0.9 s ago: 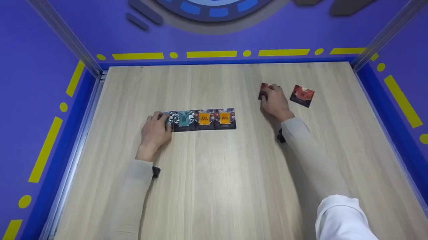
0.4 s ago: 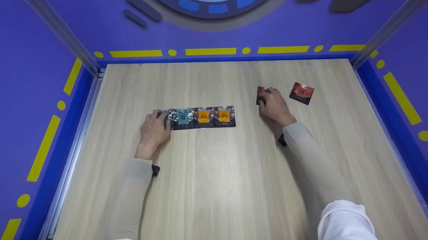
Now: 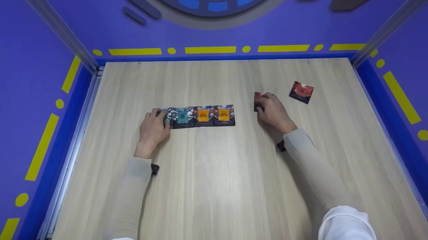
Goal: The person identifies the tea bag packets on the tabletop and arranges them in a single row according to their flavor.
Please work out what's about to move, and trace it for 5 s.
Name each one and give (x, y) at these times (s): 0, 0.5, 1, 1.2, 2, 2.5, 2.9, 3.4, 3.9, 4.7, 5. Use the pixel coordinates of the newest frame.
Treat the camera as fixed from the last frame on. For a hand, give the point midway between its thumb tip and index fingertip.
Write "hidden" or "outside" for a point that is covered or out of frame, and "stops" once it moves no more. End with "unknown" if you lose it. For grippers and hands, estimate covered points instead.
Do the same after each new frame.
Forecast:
red tea bag packet: (263, 102) (261, 105) (255, 110) (253, 111) (246, 115) stops
right hand: (260, 107) (257, 111) (251, 115) (249, 117) (242, 119) (240, 120) (240, 119) (249, 113) (267, 102) (295, 92) (298, 93)

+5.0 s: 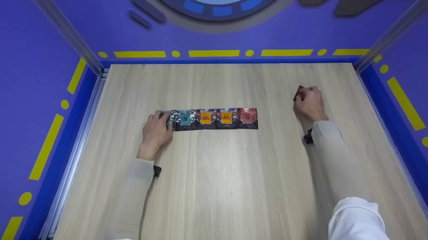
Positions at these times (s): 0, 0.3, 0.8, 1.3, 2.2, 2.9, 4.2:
red tea bag packet: (304, 96) (305, 96) (302, 99) (298, 102) (290, 107) (283, 112) (270, 118)
right hand: (300, 97) (300, 98) (296, 101) (293, 105) (285, 110) (277, 115) (264, 121)

